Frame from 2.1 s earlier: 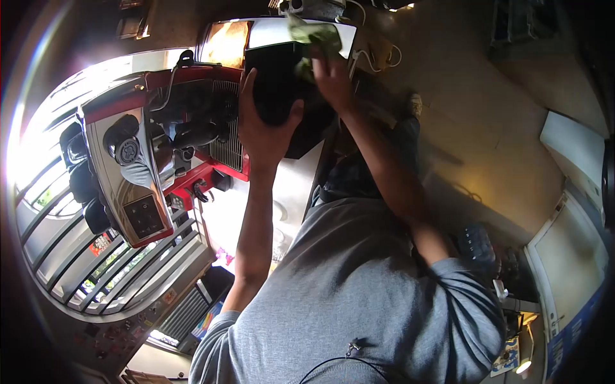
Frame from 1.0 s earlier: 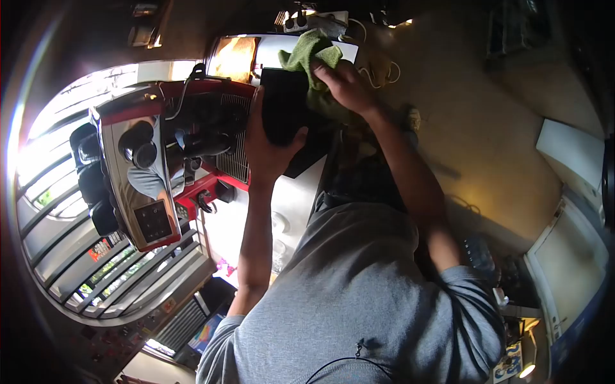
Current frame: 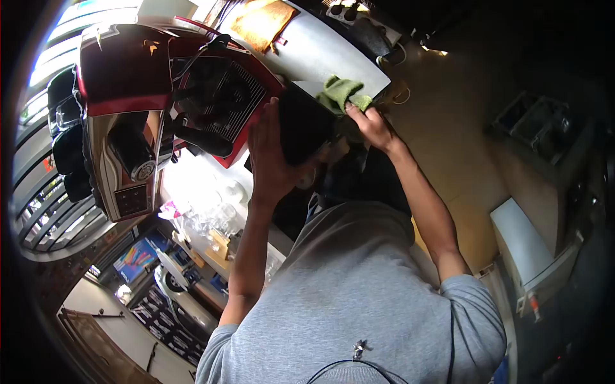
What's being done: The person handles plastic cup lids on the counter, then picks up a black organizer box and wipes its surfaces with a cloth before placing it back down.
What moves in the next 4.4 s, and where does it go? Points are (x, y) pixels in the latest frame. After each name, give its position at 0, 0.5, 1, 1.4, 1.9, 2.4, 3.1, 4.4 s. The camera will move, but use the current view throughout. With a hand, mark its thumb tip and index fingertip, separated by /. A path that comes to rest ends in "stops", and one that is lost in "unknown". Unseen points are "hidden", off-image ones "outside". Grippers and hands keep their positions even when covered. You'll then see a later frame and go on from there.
black organizer box: (307, 127) (311, 118) (306, 120) (304, 120) (310, 119) (307, 123) (307, 125) (366, 137)
green cloth: (342, 96) (341, 84) (324, 68) (315, 81) (332, 83) (312, 78) (313, 82) (429, 103)
left hand: (321, 156)/(272, 100) (320, 151)/(275, 98) (317, 153)/(276, 98) (316, 151)/(274, 98) (314, 153)/(276, 97) (316, 154)/(275, 96) (315, 154)/(276, 98) (355, 180)/(347, 102)
right hand: (345, 107)/(338, 105) (340, 89)/(341, 100) (322, 62)/(314, 65) (324, 91)/(322, 97) (340, 86)/(339, 89) (317, 107)/(312, 102) (325, 106)/(317, 101) (399, 175)/(407, 105)

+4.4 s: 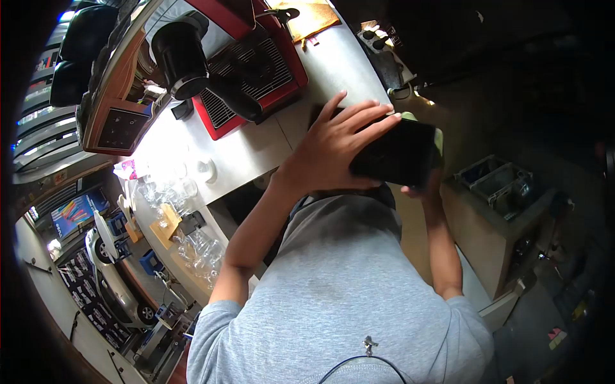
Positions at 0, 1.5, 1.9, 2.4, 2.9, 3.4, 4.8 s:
black organizer box: (386, 149) (353, 80) (359, 75) (349, 67) (360, 76) (359, 76) (374, 76)
green cloth: (437, 139) (389, 121) (424, 114) (379, 97) (390, 135) (387, 81) (383, 46)
left hand: (372, 181)/(397, 115) (365, 96)/(331, 44) (364, 83)/(343, 51) (360, 82)/(341, 52) (363, 85)/(342, 52) (369, 92)/(373, 68) (375, 119)/(366, 63)
right hand: (399, 188)/(416, 135) (343, 142)/(364, 120) (470, 116)/(444, 92) (370, 88)/(383, 91) (386, 138)/(385, 131) (382, 95)/(373, 82) (378, 64)/(362, 57)

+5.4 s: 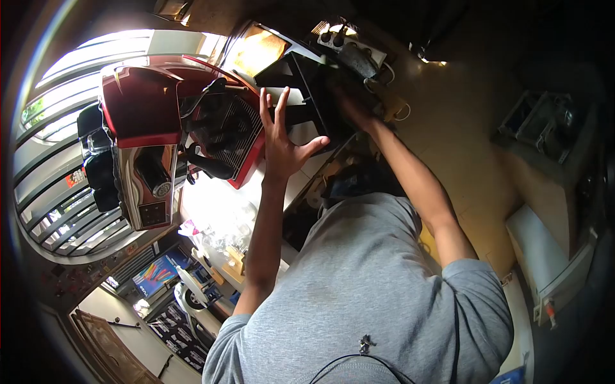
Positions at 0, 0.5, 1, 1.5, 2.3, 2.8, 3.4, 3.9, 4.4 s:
black organizer box: (300, 94) (300, 96) (298, 96) (306, 102) (300, 104) (294, 105) (292, 104) (316, 88) (316, 79)
green cloth: (333, 73) (334, 74) (306, 66) (339, 100) (351, 90) (311, 47) (323, 52) (347, 71) hidden
left hand: (331, 140)/(288, 90) (332, 140)/(289, 90) (332, 142)/(288, 90) (331, 149)/(289, 90) (331, 150)/(279, 92) (331, 147)/(275, 89) (330, 147)/(275, 91) (277, 214)/(257, 166) (259, 322)/(252, 289)
right hand: (332, 83)/(329, 78) (332, 84)/(329, 75) (303, 94)/(297, 82) (336, 122)/(330, 110) (345, 103)/(349, 94) (321, 64)/(315, 52) (319, 65)/(315, 62) (345, 78)/(338, 81) (347, 85)/(343, 84)

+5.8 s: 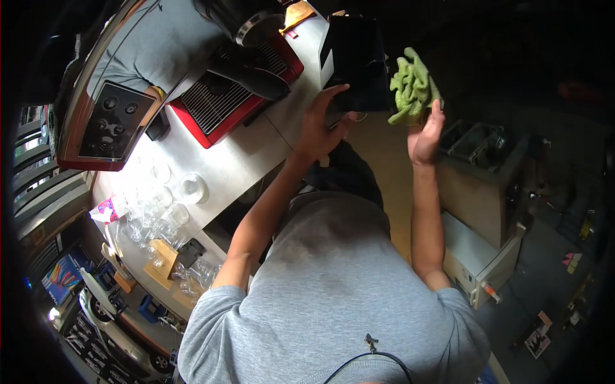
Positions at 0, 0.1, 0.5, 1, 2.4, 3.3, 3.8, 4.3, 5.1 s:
black organizer box: (357, 67) (356, 64) (354, 59) (352, 56) (355, 64) (378, 87) (372, 88) (367, 87) (373, 90)
green cloth: (413, 86) (419, 76) (375, 66) (344, 65) (346, 71) (362, 87) (337, 106) (415, 60) (366, 85)
left hand: (352, 113)/(347, 90) (352, 109)/(346, 90) (350, 107)/(321, 87) (391, 119)/(343, 94) (363, 116)/(311, 83) (364, 139)/(333, 89) stops
right hand: (436, 100)/(418, 83) (429, 91)/(414, 84) (373, 102)/(362, 99) (369, 109)/(357, 108) (356, 113)/(353, 113) (347, 125)/(344, 121) (357, 116)/(354, 117) (442, 49)/(431, 31) (378, 89)/(382, 91)

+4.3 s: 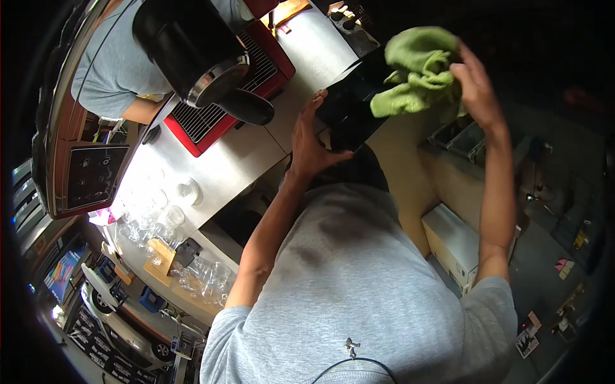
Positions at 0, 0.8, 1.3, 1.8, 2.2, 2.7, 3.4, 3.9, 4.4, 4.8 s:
black organizer box: (363, 98) (369, 101) (370, 103) (365, 101) (365, 94) (367, 92) (371, 90) (376, 88) (369, 89) (371, 90)
green cloth: (419, 72) (362, 89) (365, 91) (396, 89) (402, 86) (377, 95) (456, 80) (549, 97) (407, 68) (405, 69)
left hand: (353, 146)/(320, 97) (355, 149)/(323, 98) (356, 148)/(326, 98) (357, 147)/(319, 94) (354, 139)/(322, 86) (358, 137)/(322, 82) (358, 136)/(324, 82) (355, 135)/(323, 81) (358, 135)/(324, 81) (360, 136)/(325, 83)
right hand: (450, 62)/(439, 39) (376, 95)/(380, 95) (367, 95)/(363, 93) (421, 99)/(407, 96) (421, 110)/(410, 93) (397, 124)/(376, 110) (506, 88)/(496, 67) (566, 137)/(567, 111) (422, 71)/(419, 53) (418, 69)/(413, 51)

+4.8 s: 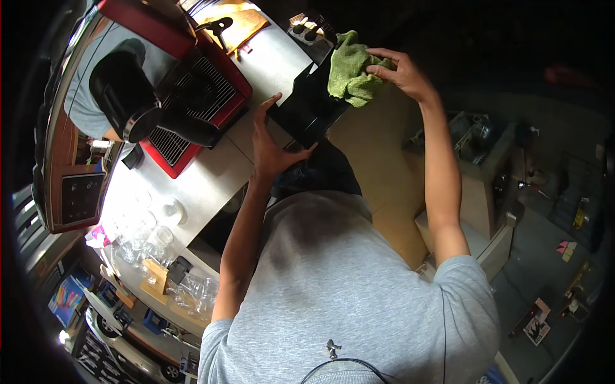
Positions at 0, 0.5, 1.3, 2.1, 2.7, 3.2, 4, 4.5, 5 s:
black organizer box: (319, 98) (320, 98) (319, 94) (322, 91) (310, 103) (303, 108) (308, 102) (305, 106) (300, 109)
green cloth: (356, 71) (359, 55) (358, 44) (368, 36) (323, 66) (318, 65) (303, 69) (316, 79) (317, 84)
left hand: (316, 144)/(273, 98) (312, 142)/(272, 95) (314, 144)/(274, 97) (315, 143)/(271, 96) (309, 147)/(271, 99) (306, 144)/(260, 101) (331, 131)/(257, 111) (319, 138)/(243, 112) (311, 141)/(241, 107)
right hand: (367, 69)/(363, 52) (381, 20)/(375, 31) (353, 62)/(365, 47) (369, 50)/(368, 35) (349, 62)/(314, 70) (349, 80)/(338, 76) (341, 77)/(337, 72) (340, 74)/(356, 72) (339, 87)/(342, 79)

